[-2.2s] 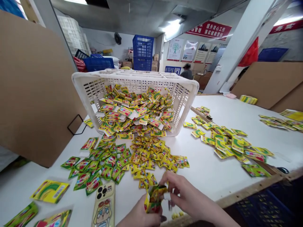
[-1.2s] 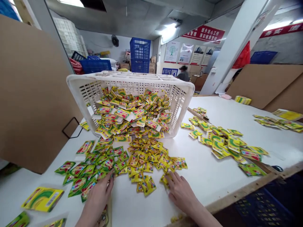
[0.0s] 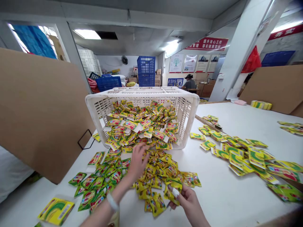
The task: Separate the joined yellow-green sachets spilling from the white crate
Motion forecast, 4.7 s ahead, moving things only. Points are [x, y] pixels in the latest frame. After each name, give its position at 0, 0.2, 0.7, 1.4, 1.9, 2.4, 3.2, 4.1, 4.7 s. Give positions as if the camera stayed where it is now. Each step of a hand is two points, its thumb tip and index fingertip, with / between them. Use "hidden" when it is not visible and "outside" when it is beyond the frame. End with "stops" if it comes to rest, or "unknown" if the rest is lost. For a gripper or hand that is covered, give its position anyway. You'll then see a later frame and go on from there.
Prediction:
small yellow-green carton: hidden hidden [135, 163] outside outside outside hidden hidden hidden
bunch of yellow and green sachets: [173, 191] [177, 198] [184, 195] outside outside hidden hidden hidden hidden
bunch of yellow and green sachets: hidden hidden hidden hidden hidden hidden hidden [149, 211] [162, 191]
left hand: [147, 154]/[150, 148] [138, 131]/[140, 125] [141, 155]/[142, 151] outside outside unknown
right hand: [172, 190]/[170, 189] [177, 194]/[173, 193] [183, 191]/[183, 193] outside outside outside unknown

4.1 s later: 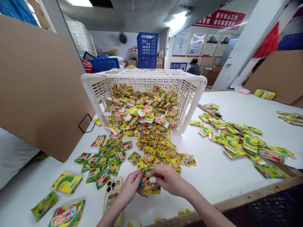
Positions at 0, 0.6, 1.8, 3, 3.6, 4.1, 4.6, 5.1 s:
small yellow-green carton: hidden hidden [152, 183] [156, 197] [160, 201] [172, 211] hidden hidden
bunch of yellow and green sachets: [150, 183] [162, 168] [173, 161] [160, 189] [165, 186] hidden hidden hidden
left hand: [145, 170]/[148, 174] [162, 171]/[158, 147] [162, 179]/[159, 175] [169, 211]/[170, 193] [174, 216]/[166, 203] outside/[176, 187] [134, 165]/[139, 152] [134, 160]/[134, 158]
right hand: [158, 175]/[151, 177] [164, 167]/[162, 162] [173, 161]/[173, 157] [171, 197]/[159, 198] [179, 192]/[163, 186] [186, 218]/[175, 222] unknown

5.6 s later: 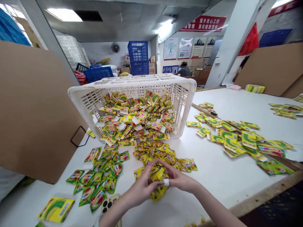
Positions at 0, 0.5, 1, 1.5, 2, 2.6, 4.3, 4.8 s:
small yellow-green carton: hidden hidden [161, 174] [160, 203] [170, 218] hidden hidden hidden
bunch of yellow and green sachets: [159, 178] [189, 182] [187, 170] [167, 195] hidden hidden hidden hidden
bunch of yellow and green sachets: hidden hidden hidden hidden hidden hidden [183, 180] [158, 192]
left hand: [160, 182]/[157, 162] [166, 122]/[165, 121] [170, 180]/[167, 178] outside/[167, 209] outside/[180, 202] [126, 189]/[132, 171] [156, 129]/[156, 128] [150, 192]/[154, 181]
right hand: [164, 182]/[158, 160] [187, 181]/[187, 182] [187, 172]/[187, 171] [180, 198]/[168, 198] [188, 219]/[179, 226] [184, 184]/[171, 174] [184, 179]/[181, 177] [155, 202]/[150, 190]

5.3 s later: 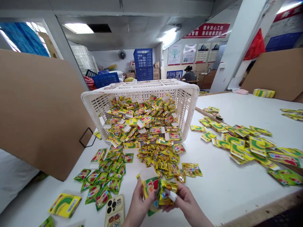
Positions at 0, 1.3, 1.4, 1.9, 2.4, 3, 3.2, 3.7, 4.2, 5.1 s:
small yellow-green carton: [151, 190] [163, 215] [162, 215] outside hidden hidden hidden hidden hidden hidden
bunch of yellow and green sachets: [167, 192] [170, 200] [169, 199] hidden hidden hidden hidden hidden hidden hidden
bunch of yellow and green sachets: hidden hidden hidden hidden hidden [169, 182] [149, 175] [158, 183] [177, 186] [178, 180]
left hand: [155, 188]/[152, 178] outside/[172, 221] outside/[171, 225] outside/[187, 212] [135, 199]/[143, 177] [132, 159]/[133, 159] [141, 173]/[140, 170] [154, 184]/[156, 180] [132, 147]/[134, 140] [146, 176]/[147, 171]
right hand: [167, 191]/[163, 189] [184, 206]/[168, 203] [185, 204]/[171, 200] outside [191, 206]/[174, 186] [175, 181]/[174, 179] [158, 176]/[159, 175] [160, 186]/[163, 175] [178, 185]/[175, 182] [177, 179]/[175, 179]

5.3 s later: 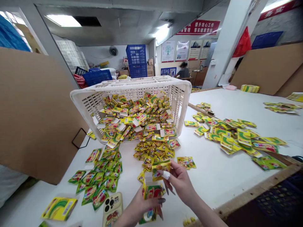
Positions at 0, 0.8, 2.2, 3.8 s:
small yellow-green carton: [151, 197] [169, 217] [214, 146] [214, 146]
bunch of yellow and green sachets: hidden hidden [174, 169] [155, 188]
pile of green sachets: [101, 177] [101, 177] [139, 180] [138, 178]
left hand: [162, 199]/[160, 189] outside/[177, 198] [135, 158]/[136, 150] [158, 201]/[155, 188]
right hand: [162, 172]/[162, 171] [177, 218]/[169, 225] [177, 169]/[175, 165] [162, 195]/[161, 199]

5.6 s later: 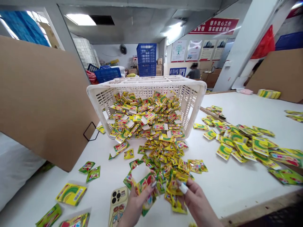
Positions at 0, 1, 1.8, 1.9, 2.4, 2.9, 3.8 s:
small yellow-green carton: [145, 187] [174, 216] hidden hidden hidden hidden hidden
small yellow-green carton: [120, 148] [120, 148] [120, 148] [120, 148] [120, 148] [120, 147] [151, 192]
bunch of yellow and green sachets: hidden hidden [179, 177] [178, 176] [164, 175] [174, 174] [178, 175]
left hand: [152, 184]/[151, 176] outside/[181, 197] [154, 159]/[153, 156] [153, 159]/[153, 155] [159, 174]/[159, 169] [122, 148]/[114, 143] [158, 187]/[157, 181]
right hand: [174, 186]/[171, 180] [185, 221]/outside [184, 178]/[178, 176] [184, 176]/[178, 174] [171, 173]/[173, 160] [176, 176]/[174, 172] [177, 178]/[175, 172]

